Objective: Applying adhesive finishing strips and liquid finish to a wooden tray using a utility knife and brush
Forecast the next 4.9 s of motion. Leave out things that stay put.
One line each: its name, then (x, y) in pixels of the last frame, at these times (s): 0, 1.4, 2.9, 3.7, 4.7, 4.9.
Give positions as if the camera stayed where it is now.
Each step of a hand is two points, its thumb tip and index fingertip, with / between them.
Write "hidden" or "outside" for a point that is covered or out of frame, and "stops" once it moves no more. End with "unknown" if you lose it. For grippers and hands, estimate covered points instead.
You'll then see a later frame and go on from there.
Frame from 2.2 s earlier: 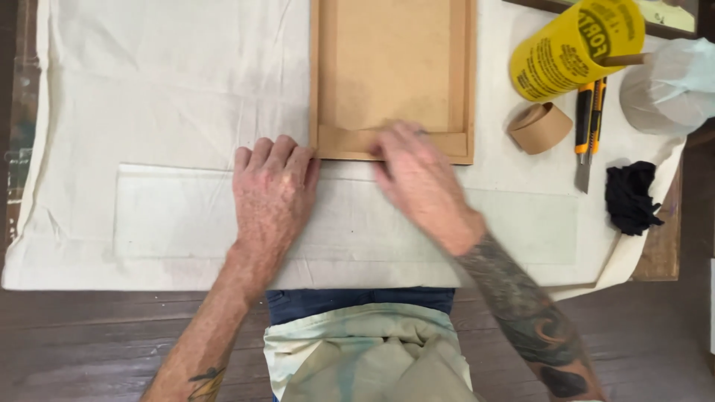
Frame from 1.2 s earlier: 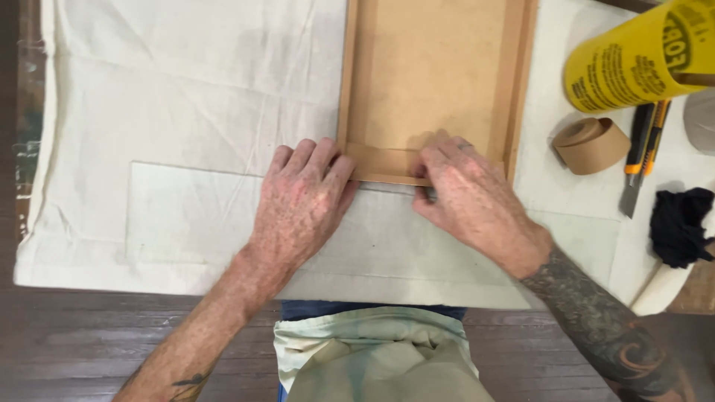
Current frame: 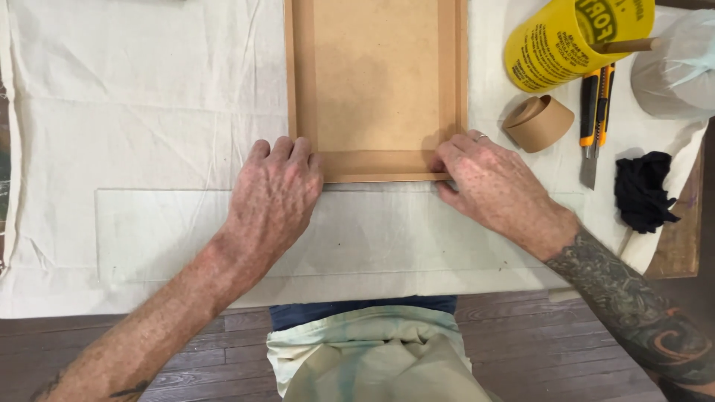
black cloth rag: (645, 192) (645, 192) (636, 183) (410, 153) (315, 147) (302, 147)
left hand: (295, 180)/(298, 183) (295, 185)/(289, 178) (326, 228)/(314, 195) (365, 228)/(328, 176) (369, 224)/(327, 174) (374, 228)/(330, 174)
right hand: (439, 187)/(442, 171) (341, 186)/(335, 164) (633, 187)/(643, 170) (437, 153)/(404, 155) (333, 155)/(299, 147) (303, 160)/(283, 159)

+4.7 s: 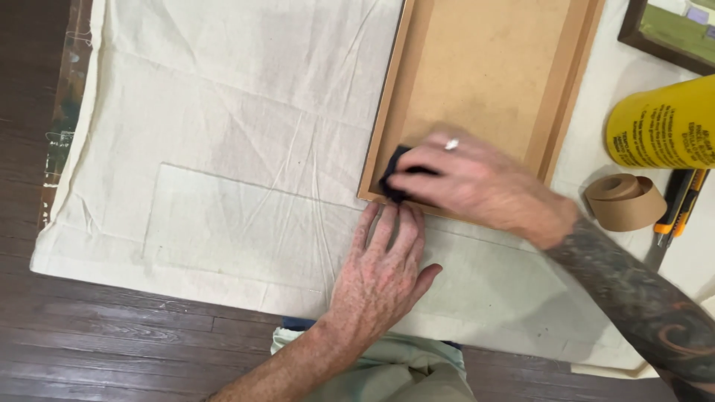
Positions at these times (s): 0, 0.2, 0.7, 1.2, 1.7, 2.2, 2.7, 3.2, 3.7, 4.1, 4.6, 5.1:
black cloth rag: (404, 173) (395, 173) (398, 182) (516, 213) (518, 208) (522, 219) (520, 215) (519, 210) (572, 177) (547, 225) (578, 235) (584, 229)
left hand: (440, 266)/(415, 208) (443, 271)/(417, 208) (443, 271)/(415, 207) (434, 264)/(412, 212) (434, 262)/(411, 212) (437, 232)/(411, 215) (505, 231)/(492, 150) (504, 233)/(492, 151) (541, 222)/(514, 136) (522, 230)/(528, 211) (514, 223)/(526, 222) (525, 215)/(514, 216)
right hand: (421, 186)/(394, 173) (396, 188)/(378, 183) (394, 190)/(381, 187) (538, 227)/(512, 221) (546, 230)/(516, 223) (519, 223)/(506, 201) (523, 233)/(502, 213) (519, 200)/(502, 190) (556, 169)/(572, 158) (537, 246)/(571, 195) (537, 241)/(570, 195) (539, 244)/(567, 200)

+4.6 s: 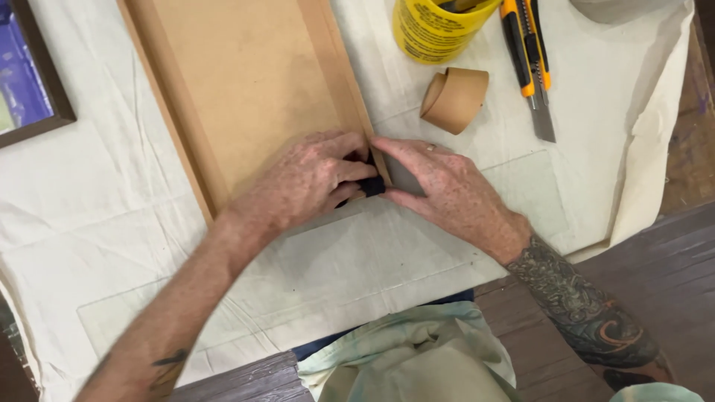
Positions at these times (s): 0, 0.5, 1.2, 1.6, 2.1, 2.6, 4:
black cloth rag: (363, 184) (365, 176) (365, 166) (366, 170) (366, 172) (369, 161) hidden
left hand: (359, 188)/(365, 182) (363, 176)/(358, 181) (365, 179)/(362, 176) (362, 179)/(369, 184) (372, 179)/(368, 167) (365, 161)/(362, 153) (353, 184)/(360, 181)

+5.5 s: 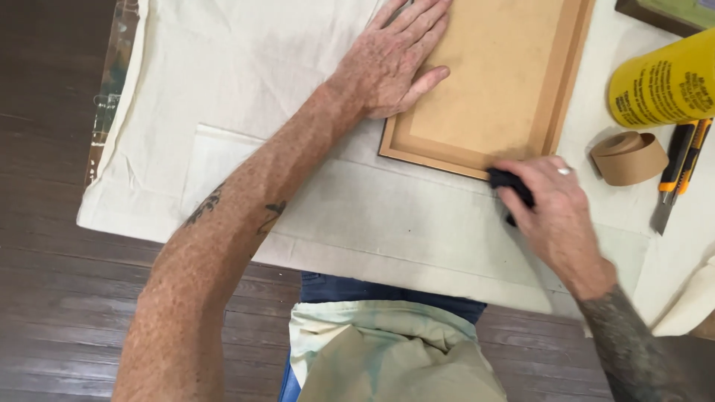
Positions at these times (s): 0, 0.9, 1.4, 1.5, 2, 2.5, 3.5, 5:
shallow wooden tray: (497, 61) (497, 61) (497, 61) (497, 61) (497, 61) (497, 61) (482, 42) (488, 5)
black cloth rag: (511, 190) (403, 132) (398, 127) (392, 143) (401, 115) (558, 202) outside (536, 281)
left hand: (448, 72)/(449, 16) (435, 57)/outside (434, 52)/outside (436, 49)/outside (428, 44)/outside (412, 48)/outside (514, 227)/(471, 192) outside
right hand: (498, 191)/(499, 164) (398, 154)/(386, 142) (403, 148)/(387, 133) (399, 160)/(377, 150) (410, 123)/(392, 116) (565, 205)/(537, 173) outside (540, 216)/(491, 174)

